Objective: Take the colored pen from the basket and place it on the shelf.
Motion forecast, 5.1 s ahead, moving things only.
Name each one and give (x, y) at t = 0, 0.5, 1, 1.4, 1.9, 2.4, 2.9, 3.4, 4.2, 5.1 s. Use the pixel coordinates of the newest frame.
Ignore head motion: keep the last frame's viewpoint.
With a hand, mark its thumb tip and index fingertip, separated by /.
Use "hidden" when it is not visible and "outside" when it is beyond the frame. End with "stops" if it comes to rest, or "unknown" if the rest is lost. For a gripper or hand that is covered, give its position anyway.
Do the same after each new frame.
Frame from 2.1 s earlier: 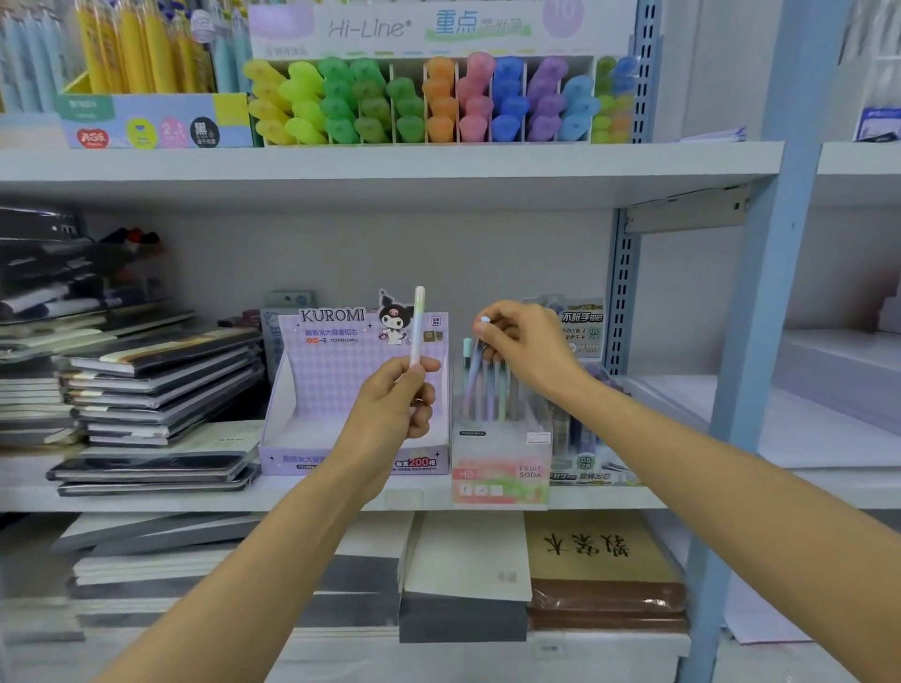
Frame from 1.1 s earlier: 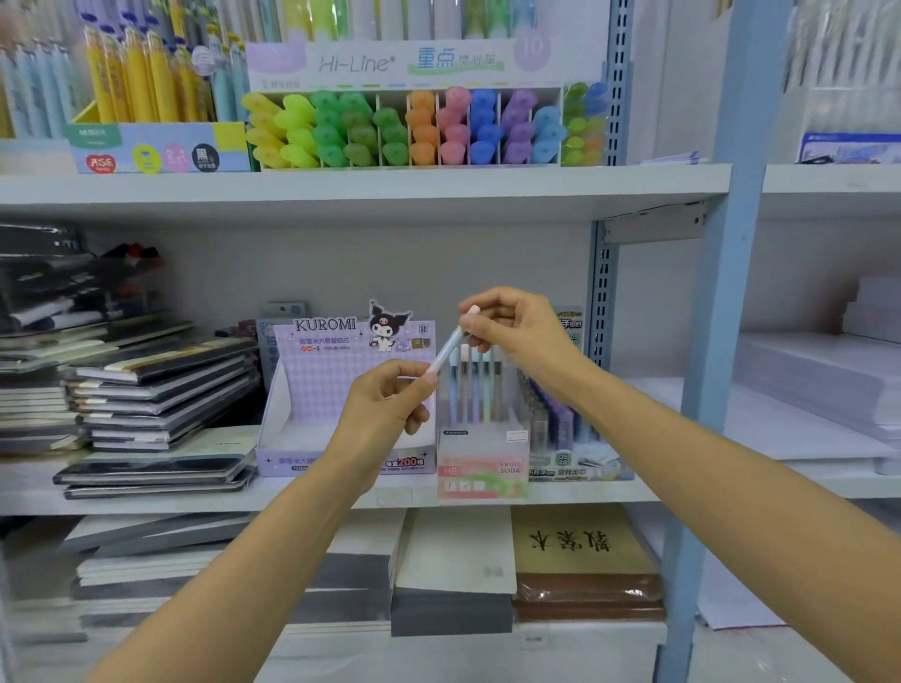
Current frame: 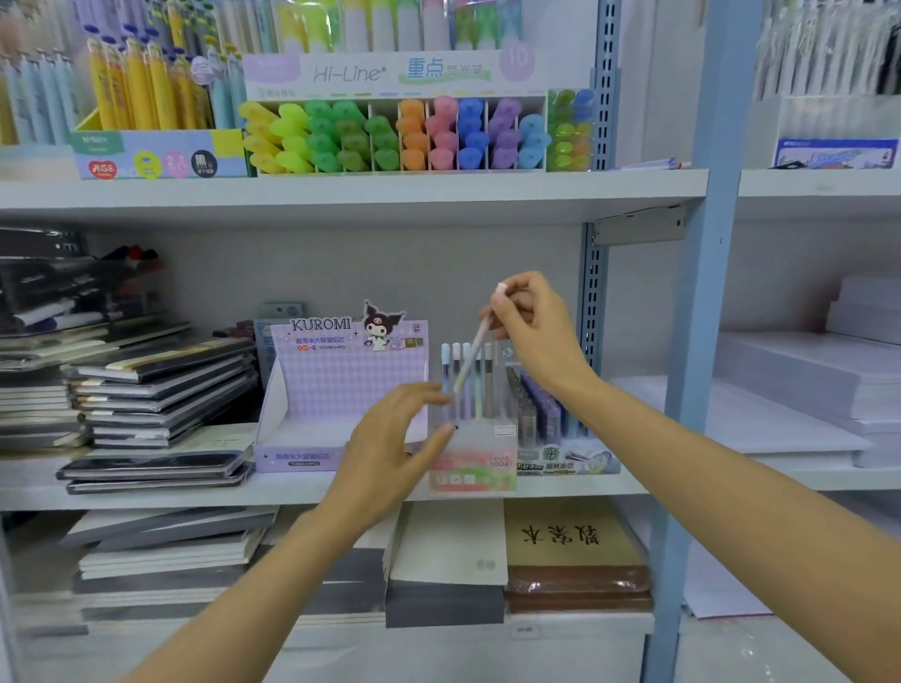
pink gradient pen: (479, 339) (457, 375) stops
left hand: (449, 423)/(451, 399) (452, 468)/(455, 417) (449, 457)/(447, 401) (439, 586)/(433, 569) outside outside outside outside outside outside
right hand: (499, 295)/(500, 297) (459, 340)/(462, 336) (467, 352)/(461, 340) (444, 589)/(442, 599) outside outside outside outside outside outside

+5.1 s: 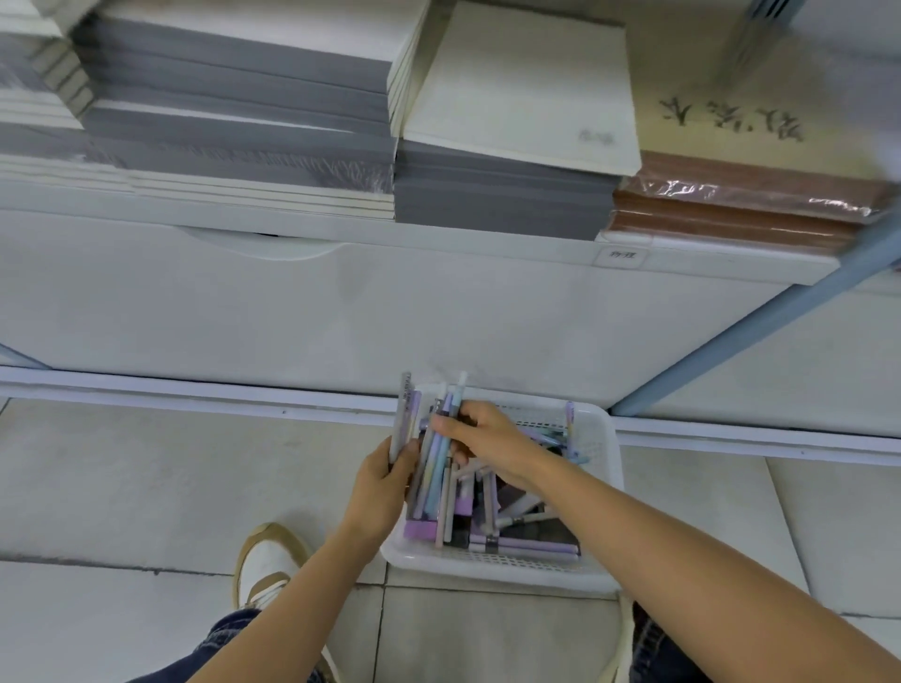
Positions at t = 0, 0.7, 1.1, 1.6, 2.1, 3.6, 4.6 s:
grey pen with white cap: (400, 420) (424, 331) outside hidden hidden hidden hidden
grey pen with white cap: hidden (478, 341) (581, 100) hidden hidden hidden hidden
light blue pen: (445, 448) (461, 329) (377, 47) hidden hidden hidden hidden
left hand: (413, 441)/(432, 447) (468, 373)/(472, 363) (395, 108)/(382, 130) unknown
right hand: (431, 418)/(432, 436) (525, 272)/(496, 290) outside unknown

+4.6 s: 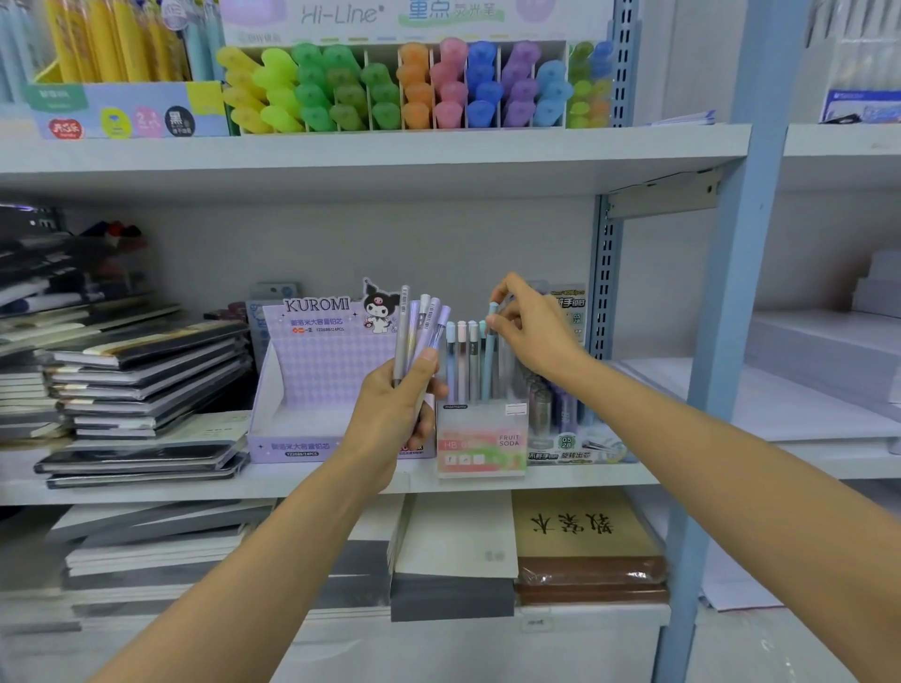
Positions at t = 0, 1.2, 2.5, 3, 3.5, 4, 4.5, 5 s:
grey pen with white cap: (401, 335) (409, 335) (415, 339) (389, 333) (393, 327) (397, 341) (410, 341) (430, 309)
purple-yellow gradient pen: (434, 344) (512, 318) (499, 361) (502, 365) hidden hidden hidden hidden
grey pen with white cap: (418, 335) (428, 339) (436, 343) (459, 313) (471, 352) (462, 362) (458, 365) (451, 365)
left hand: (429, 346)/(437, 370) (427, 352)/(442, 371) (429, 359)/(448, 376) (408, 352)/(423, 369) (394, 341)/(409, 373) (398, 355)/(410, 378) (411, 356)/(421, 379) (427, 360)/(418, 369)
right hand: (488, 314)/(496, 308) (539, 276)/(529, 281) (495, 314)/(494, 303) (499, 263)/(495, 258) (485, 311)/(482, 307) (457, 322)/(454, 315) (456, 322)/(457, 326) (475, 268)/(474, 269)

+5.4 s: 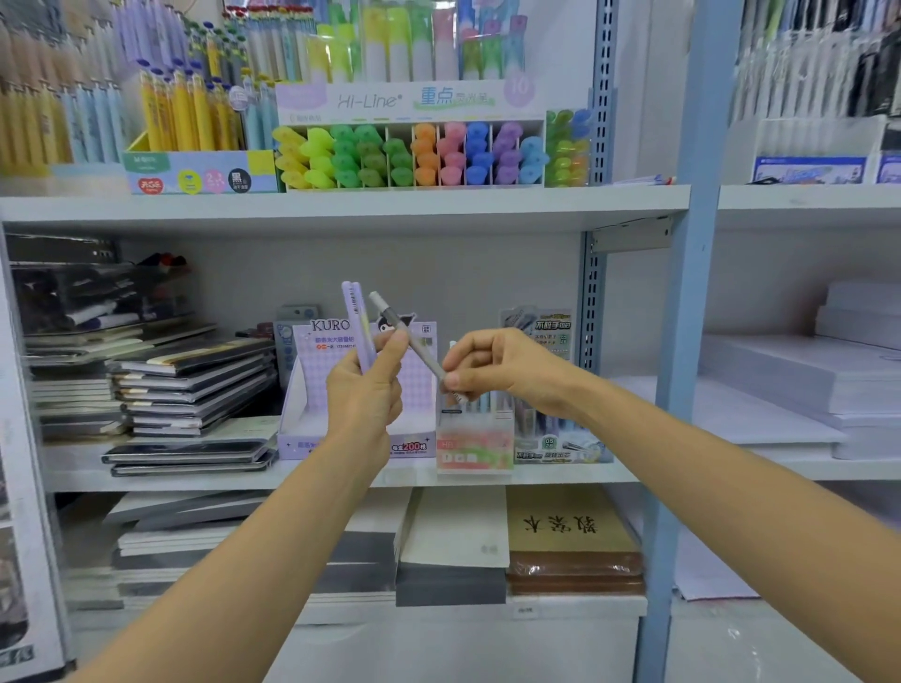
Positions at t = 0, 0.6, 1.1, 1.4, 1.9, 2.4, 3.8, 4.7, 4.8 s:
grey pen with white cap: (414, 342) (448, 352) (472, 368) (468, 372) (462, 379) hidden (462, 374) stops
lavender pen: (363, 327) (399, 331) (418, 352) (421, 356) (428, 363) (441, 369) (480, 369) (473, 379) (473, 379)
purple-yellow gradient pen: (355, 330) (395, 337) (396, 355) (398, 361) (404, 365) (417, 364) (431, 351) (456, 365) (460, 371)
left hand: (401, 333)/(400, 338) (423, 340)/(427, 361) (416, 362)/(421, 376) (418, 368)/(424, 382) (425, 375)/(424, 389) (443, 378)/(437, 391) (427, 375)/(441, 366) (444, 397)/(451, 383) (448, 400)/(451, 383)
right hand: (446, 381)/(443, 370) (469, 293)/(463, 292) (476, 335)/(475, 335) (476, 335)/(473, 335) (463, 345)/(465, 343) (460, 335)/(454, 331) (488, 336)/(486, 340) (480, 324)/(469, 313) (476, 337)/(465, 331)

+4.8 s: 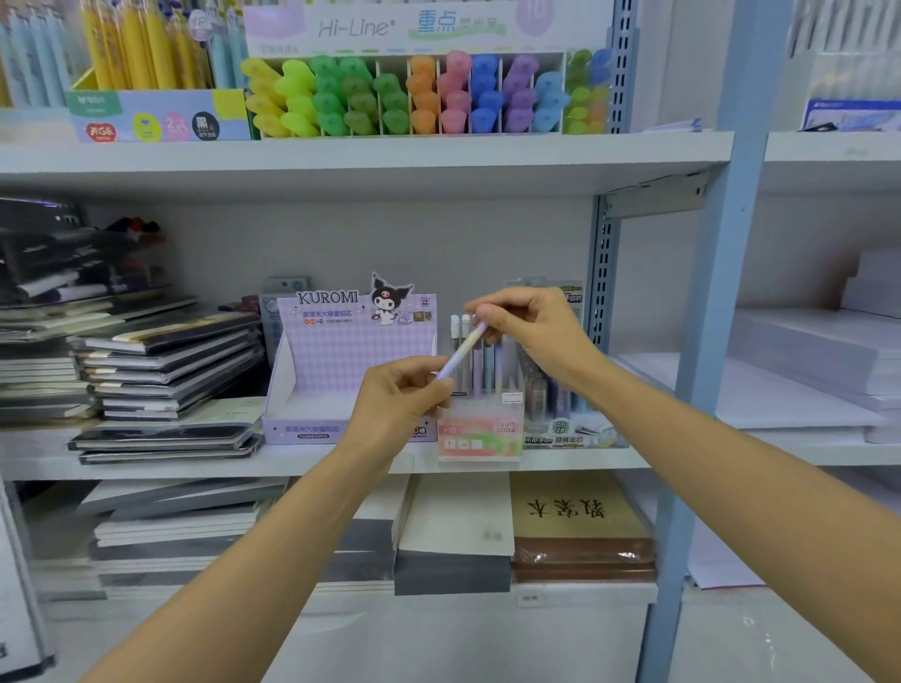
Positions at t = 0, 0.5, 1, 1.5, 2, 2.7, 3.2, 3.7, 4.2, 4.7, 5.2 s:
purple-yellow gradient pen: (463, 349) (448, 338) (505, 317) (498, 355) (489, 356) stops
left hand: (450, 381)/(453, 362) (437, 323)/(437, 307) (484, 366)/(482, 328) (470, 443)/(478, 383) (468, 443)/(476, 381) outside outside outside outside outside outside
right hand: (482, 311)/(470, 304) (488, 357)/(476, 353) (525, 271)/(510, 268) (505, 315)/(497, 323) (494, 331)/(489, 317) (459, 682)/outside outside outside outside outside outside

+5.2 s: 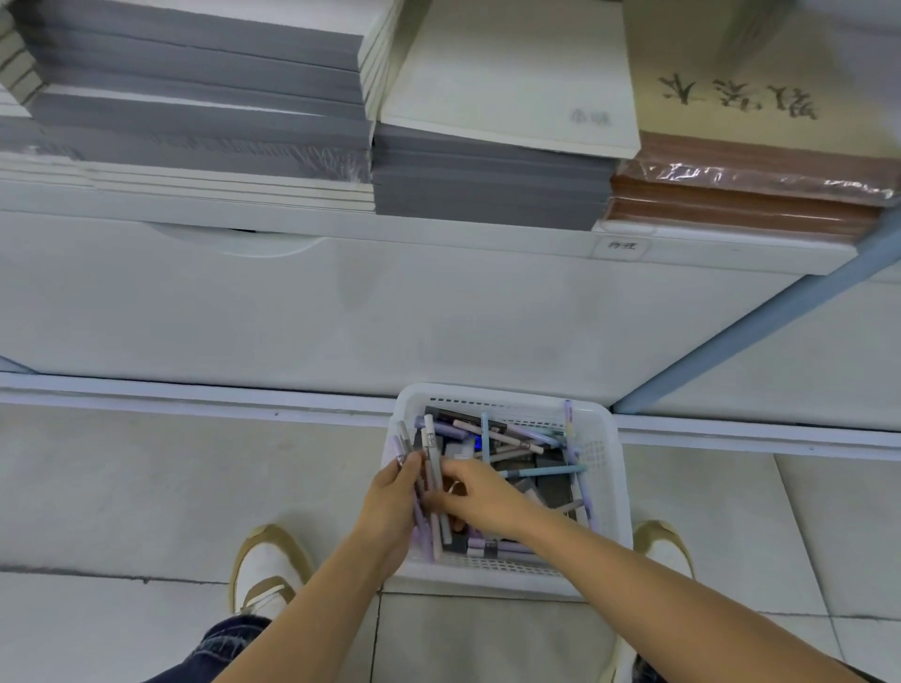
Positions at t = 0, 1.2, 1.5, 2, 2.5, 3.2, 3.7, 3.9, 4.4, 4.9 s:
grey pen with white cap: (436, 479) (631, 138) hidden hidden hidden hidden hidden hidden hidden hidden
purple and cream pen bunch: (418, 500) (430, 307) hidden hidden hidden hidden hidden hidden hidden hidden
left hand: (413, 457)/(438, 459) (514, 239)/(521, 275) unknown
right hand: (420, 493)/(415, 486) (556, 184)/(559, 155) unknown

